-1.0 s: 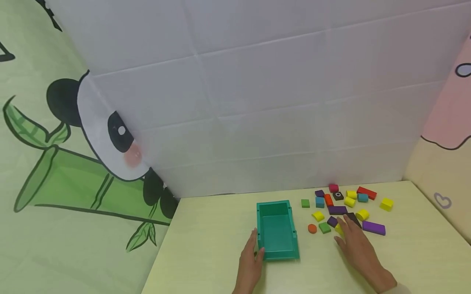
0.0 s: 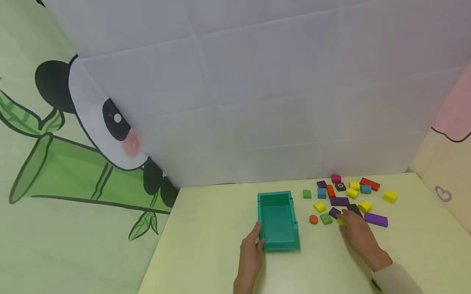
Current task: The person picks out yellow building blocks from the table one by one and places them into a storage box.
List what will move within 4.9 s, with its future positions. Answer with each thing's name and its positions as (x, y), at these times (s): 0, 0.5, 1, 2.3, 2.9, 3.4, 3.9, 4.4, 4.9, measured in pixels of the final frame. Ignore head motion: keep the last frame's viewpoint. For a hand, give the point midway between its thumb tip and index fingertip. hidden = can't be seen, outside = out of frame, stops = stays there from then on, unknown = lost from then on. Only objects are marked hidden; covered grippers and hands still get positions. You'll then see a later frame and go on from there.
yellow cylinder block: (341, 220) (340, 220) (335, 203) (292, 202) (279, 212) (273, 218) (272, 222) stops
left hand: (255, 229) (256, 228) (259, 221) stops
right hand: (331, 222) (332, 219) (327, 205) (285, 206) (272, 216) (266, 221) (265, 223) stops

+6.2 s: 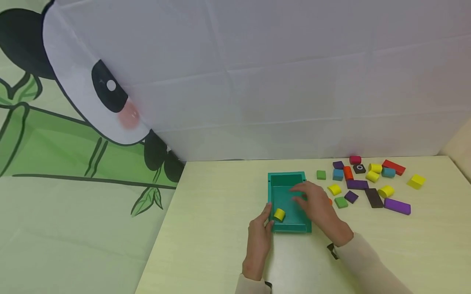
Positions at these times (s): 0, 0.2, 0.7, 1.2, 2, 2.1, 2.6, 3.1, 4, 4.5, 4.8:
yellow cylinder block: (335, 189) (335, 189) (335, 189) (335, 189) (332, 188) (331, 189) (331, 185) (322, 181) (297, 186) (288, 193) (284, 196)
right hand: (284, 195) (296, 187) (320, 182) (323, 185) (322, 191) (322, 191) (320, 186) (311, 182) (288, 187) (278, 193) (274, 196)

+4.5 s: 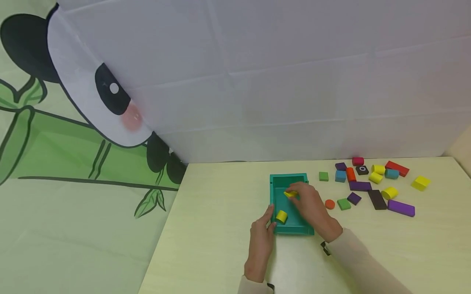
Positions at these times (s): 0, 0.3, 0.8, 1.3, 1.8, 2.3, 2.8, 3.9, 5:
yellow cylinder block: (291, 194) (286, 197) (283, 200) (281, 203) (280, 205) stops
right hand: (281, 195) (277, 197) (273, 200) (272, 202) (272, 204) (272, 205) (273, 203) (303, 182) (370, 182)

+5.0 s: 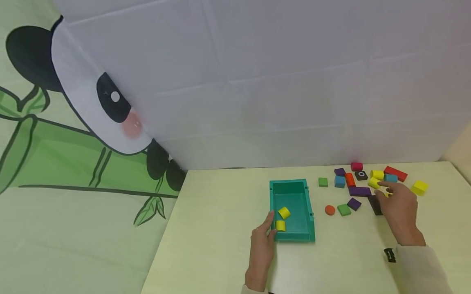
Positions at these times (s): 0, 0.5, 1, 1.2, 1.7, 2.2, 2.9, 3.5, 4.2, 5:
yellow cylinder block: (387, 194) (387, 194) (389, 197) (388, 197) (390, 196) (386, 194) (362, 189) (333, 189) (306, 191) (288, 194)
right hand: (370, 187) (379, 192) (377, 197) (376, 198) (379, 196) (376, 192) (352, 188) (323, 188) (297, 190) (278, 192)

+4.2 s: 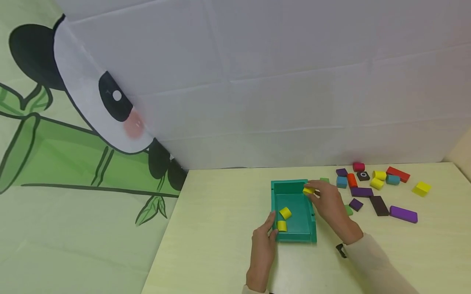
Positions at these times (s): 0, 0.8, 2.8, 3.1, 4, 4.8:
yellow cylinder block: (308, 191) (290, 194) (280, 202) stops
right hand: (299, 190) (280, 192) (272, 199) (272, 199) (276, 195) (303, 179)

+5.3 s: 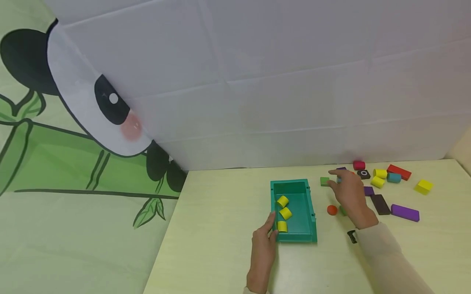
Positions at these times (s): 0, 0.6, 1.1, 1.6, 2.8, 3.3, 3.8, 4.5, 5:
yellow cylinder block: (378, 182) (378, 182) (378, 182) (378, 182) (375, 194) (376, 190) (377, 190) (366, 184) (352, 187)
left hand: (269, 220) (274, 211) (273, 213) (268, 222) (265, 226) stops
right hand: (321, 177) (337, 166) (350, 167) (363, 181) (367, 191) (367, 189) (368, 188) (357, 181) (344, 184)

